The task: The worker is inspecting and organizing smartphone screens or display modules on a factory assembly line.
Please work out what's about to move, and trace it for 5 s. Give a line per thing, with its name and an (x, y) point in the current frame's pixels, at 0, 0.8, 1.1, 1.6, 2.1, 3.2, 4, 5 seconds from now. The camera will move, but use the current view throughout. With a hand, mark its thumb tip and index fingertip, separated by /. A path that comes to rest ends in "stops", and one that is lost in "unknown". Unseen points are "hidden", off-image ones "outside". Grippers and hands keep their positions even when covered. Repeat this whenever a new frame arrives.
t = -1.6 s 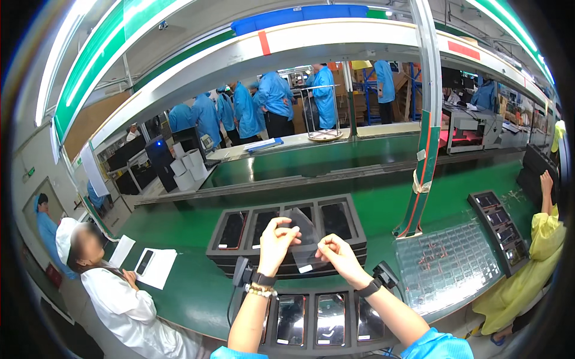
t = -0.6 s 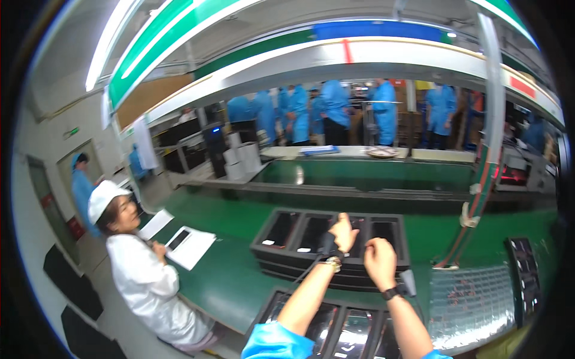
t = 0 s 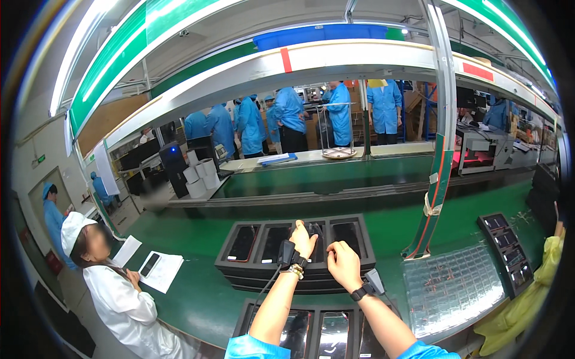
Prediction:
bunch of orange-edged smartphone screens: (314, 334) (314, 334) (314, 334) (314, 334) (361, 319) hidden (322, 319) (345, 341)
left hand: (317, 236)/(303, 225) (326, 232)/(325, 218) (253, 278)/(242, 256) (258, 328)/(247, 319) (258, 326)/(246, 311) (292, 335)/(285, 321) (302, 336)/(300, 323) (331, 351)/(353, 328)
right hand: (333, 252)/(333, 250) (331, 259)/(330, 254) (367, 336)/(374, 316) (373, 340)/(388, 320) (357, 341)/(367, 327) (324, 340)/(346, 320) (317, 340)/(334, 320) (378, 333)/(374, 321)

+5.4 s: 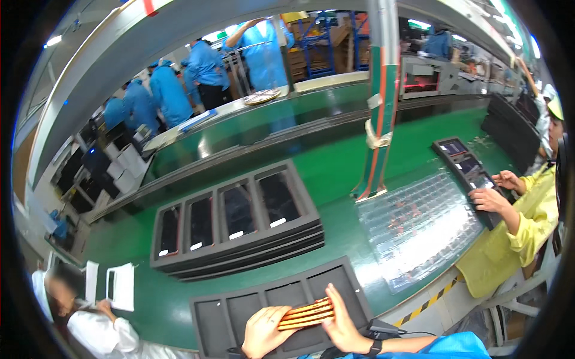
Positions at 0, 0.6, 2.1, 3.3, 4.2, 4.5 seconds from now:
bunch of orange-edged smartphone screens: (304, 315) (325, 299) (285, 332) (290, 316) stops
left hand: (297, 327)/(289, 308) (298, 324)/(290, 310) (296, 338)/(287, 319) (292, 333)/(278, 291) (304, 349)/(306, 330) (309, 355)/(305, 332)
right hand: (322, 320)/(328, 290) (443, 203)/(439, 194) (317, 312)/(319, 309) (347, 299)/(345, 283) (342, 340)/(337, 335) (339, 344)/(335, 337)

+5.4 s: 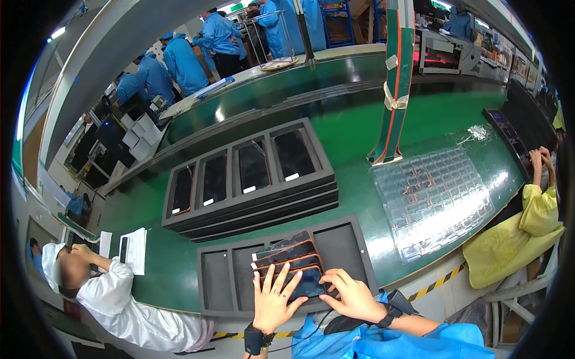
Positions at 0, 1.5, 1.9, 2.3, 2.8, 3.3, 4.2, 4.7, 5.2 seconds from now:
bunch of orange-edged smartphone screens: (289, 267) (303, 275) stops
empty clear plastic compartment tray: (432, 199) (440, 196) (448, 192) (473, 178) (506, 150) (505, 106) hidden (522, 45) hidden
left hand: (307, 299)/(299, 274) (388, 275)/(380, 247) (415, 224)/(412, 217) (450, 238)/(439, 210) (429, 201)/(441, 166) (473, 160)/(460, 124) (499, 42)/(477, 17) (444, 19)/outside (406, 26)/outside
right hand: (323, 297)/(323, 282) (421, 257)/(421, 249) (435, 248)/(437, 237) (488, 226)/(486, 214) (530, 212)/(530, 190) (558, 168)/(546, 140) (533, 116)/(536, 101) (539, 90)/(540, 80) unknown

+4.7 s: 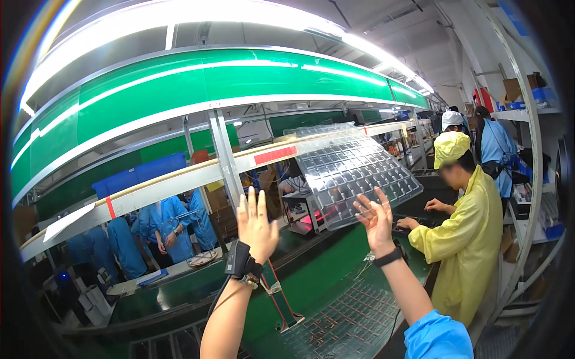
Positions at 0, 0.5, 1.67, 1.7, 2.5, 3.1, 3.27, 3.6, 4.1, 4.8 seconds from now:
empty clear plastic compartment tray: (352, 175) (344, 141) (329, 126) (329, 127) (328, 128) hidden hidden hidden hidden hidden
left hand: (273, 223)/(259, 193) (262, 230)/(237, 202) (253, 230)/(241, 211) (254, 230)/(241, 210) (257, 228)/(245, 208) (256, 263)/(246, 235) outside/(235, 326) outside outside outside
right hand: (373, 203)/(376, 188) (366, 167)/(367, 156) (344, 123)/(358, 118) (345, 126)/(358, 116) (331, 151)/(329, 137) (388, 350)/(380, 348) (386, 351)/(380, 346) outside outside outside

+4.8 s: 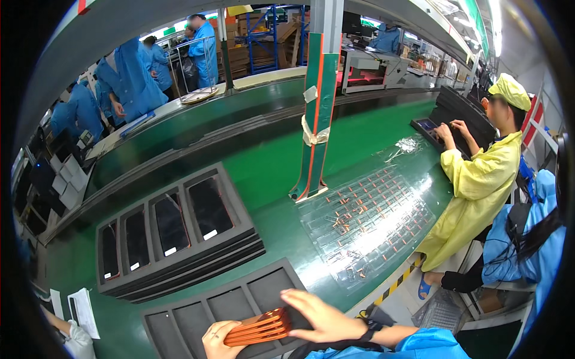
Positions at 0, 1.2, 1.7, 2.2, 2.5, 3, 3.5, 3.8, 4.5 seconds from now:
bunch of orange-edged smartphone screens: (257, 328) (248, 331) stops
left hand: (249, 340)/(239, 326) (251, 343)/(228, 328) (251, 343)/(229, 328) (250, 342)/(229, 328) (250, 343)/(229, 330) (248, 344)/(226, 330) (248, 344)/(225, 330) (251, 344)/(227, 329) (253, 343)/(230, 329)
right hand: (293, 328)/(287, 295) (295, 317)/(298, 313) (269, 324)/(265, 318) (269, 322)/(268, 315) (271, 326)/(266, 321) (276, 337)/(270, 324) (337, 263)/(335, 255) (331, 263)/(335, 257) (274, 331)/(272, 328)

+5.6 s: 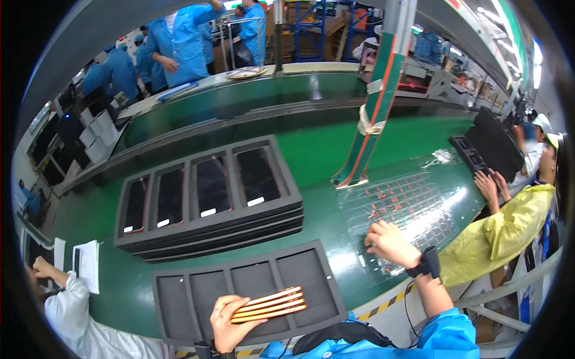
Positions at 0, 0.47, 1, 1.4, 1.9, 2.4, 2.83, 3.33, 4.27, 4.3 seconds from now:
bunch of orange-edged smartphone screens: (268, 306) (269, 305) (269, 305) (271, 304) (273, 303) (262, 273) (243, 294) (247, 297) (239, 302) (240, 300)
left hand: (265, 319)/(247, 301) (265, 318)/(250, 299) (267, 317)/(253, 297) (268, 317)/(254, 296) (269, 317)/(254, 297) (272, 294)/(255, 260) (226, 291)/(231, 288) (234, 300)/(227, 296) (174, 297)/(167, 291) (172, 299)/(165, 292)
right hand: (371, 252)/(371, 245) (338, 290)/(331, 278) (295, 311)/(297, 305) (303, 311)/(301, 310) (302, 306)/(300, 304) (292, 293)/(298, 267) (250, 311)/(249, 289) (262, 309)/(266, 289) (310, 296)/(319, 272) (316, 294)/(326, 270)

